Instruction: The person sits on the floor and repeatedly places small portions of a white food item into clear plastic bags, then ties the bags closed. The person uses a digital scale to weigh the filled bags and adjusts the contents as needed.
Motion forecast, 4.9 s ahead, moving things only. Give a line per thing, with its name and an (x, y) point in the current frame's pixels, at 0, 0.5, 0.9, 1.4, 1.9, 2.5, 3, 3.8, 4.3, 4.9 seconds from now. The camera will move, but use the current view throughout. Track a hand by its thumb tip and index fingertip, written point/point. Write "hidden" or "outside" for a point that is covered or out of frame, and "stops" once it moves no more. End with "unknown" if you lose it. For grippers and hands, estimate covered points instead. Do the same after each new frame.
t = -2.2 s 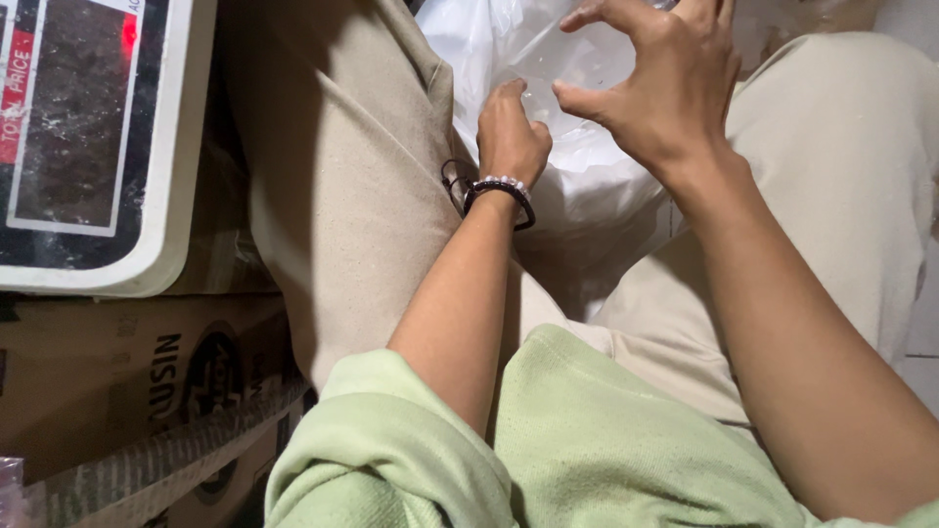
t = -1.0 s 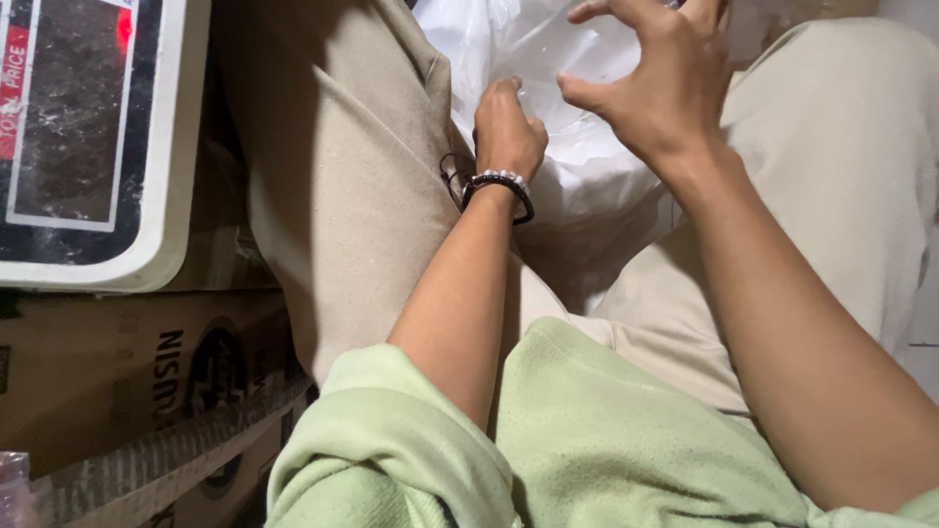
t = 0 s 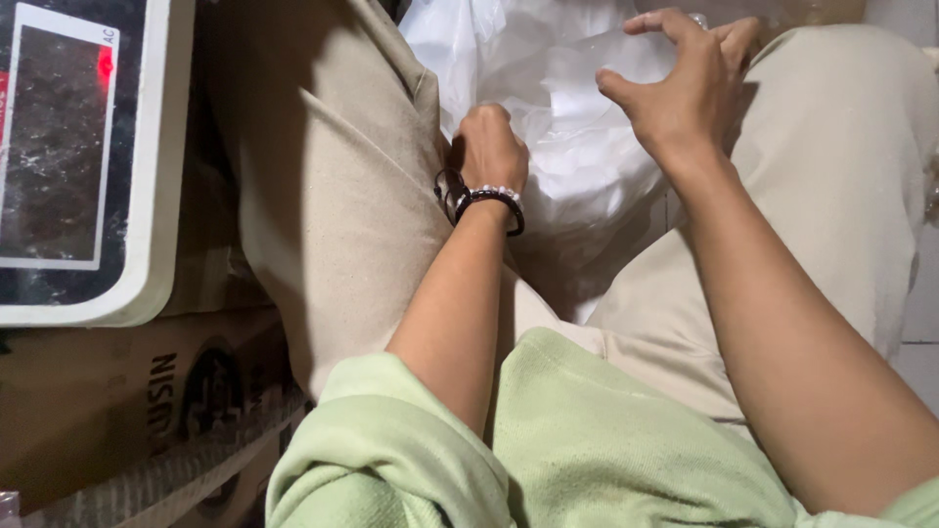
small clear plastic bag: (519, 120) (520, 106) (522, 91) (524, 86) (526, 81) (525, 77) (521, 71) (542, 101) (548, 107) (542, 114)
clear plastic scoop container: (609, 62) (594, 97) (571, 122) (557, 127) (560, 126) (569, 126) (587, 111) (613, 84) (630, 48) (597, 49)
left hand: (500, 132)/(504, 129) (496, 122)/(493, 92) (494, 103)/(494, 58) (495, 105)/(498, 54) (499, 107)/(501, 51) (490, 85)/(498, 38) (487, 78)/(491, 26) (505, 89)/(511, 46) (511, 107)/(523, 64) (513, 111)/(521, 64)
right hand: (605, 83)/(639, 36) (584, 122)/(602, 75) (560, 151)/(567, 105) (550, 154)/(551, 110) (547, 154)/(553, 113) (567, 142)/(575, 112) (596, 118)/(608, 91) (646, 87)/(665, 52) (688, 39)/(720, 7) (629, 29)/(690, 11)

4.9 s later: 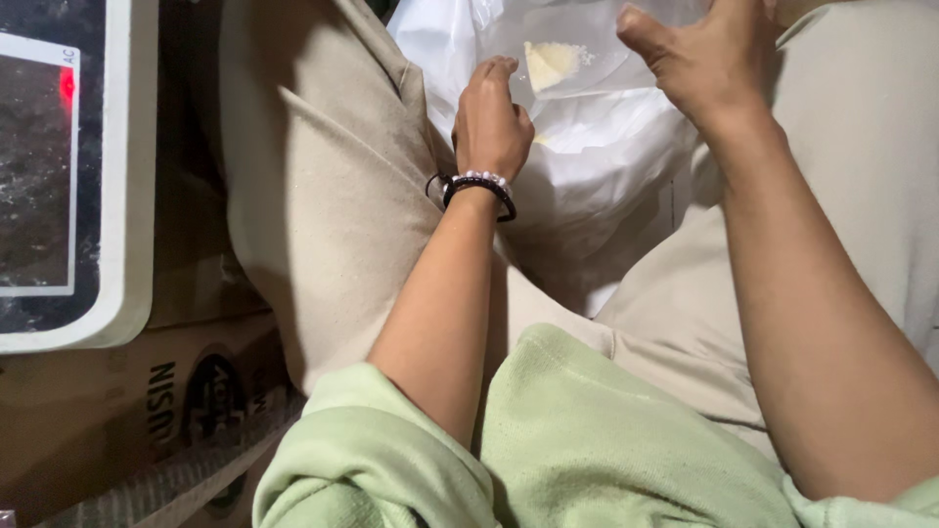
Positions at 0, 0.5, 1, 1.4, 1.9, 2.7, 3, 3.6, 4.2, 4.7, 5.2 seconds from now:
small clear plastic bag: (534, 111) (533, 111) (531, 113) (530, 113) (526, 110) (525, 110) (523, 110) (525, 104) (524, 89) stops
clear plastic scoop container: (587, 44) (570, 41) (563, 45) (560, 48) (561, 46) (557, 47) (557, 49) (570, 40) (566, 91) (561, 102) (561, 110)
left hand: (505, 110)/(511, 61) (504, 111)/(508, 64) (501, 110)/(503, 67) (504, 110)/(503, 67) (498, 111)/(497, 68) (498, 111)/(497, 68) (498, 112)/(496, 70) (497, 110)/(497, 65) (489, 96)/(490, 45) (498, 99)/(499, 45) (498, 103)/(499, 47)
right hand: (619, 23)/(682, 0) (586, 42)/(639, 15) (582, 66)/(624, 28) (572, 73)/(611, 26) (577, 76)/(569, 16) (574, 70)/(571, 13) (574, 72)/(571, 16) (601, 36)/outside (561, 124)/(571, 74) (553, 134)/(563, 83) (551, 143)/(562, 101)

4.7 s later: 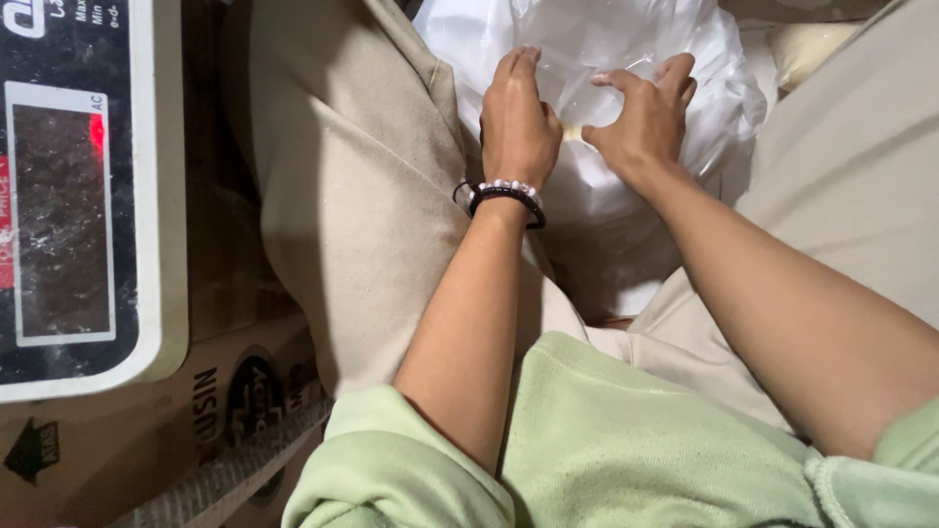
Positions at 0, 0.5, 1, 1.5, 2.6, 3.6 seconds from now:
small clear plastic bag: (560, 97) (559, 99) (558, 95) (553, 86) (540, 74) (569, 90)
clear plastic scoop container: (596, 103) (596, 111) (592, 125) (602, 114) (614, 122) (609, 126)
left hand: (529, 105)/(531, 48) (529, 108)/(531, 51) (530, 111)/(534, 52) (526, 105)/(530, 45) (518, 89)/(509, 30) (531, 106)/(543, 43)
right hand: (587, 136)/(598, 83) (585, 145)/(596, 101) (580, 153)/(586, 107) (587, 141)/(604, 97) (625, 111)/(648, 87) (589, 149)/(619, 107)

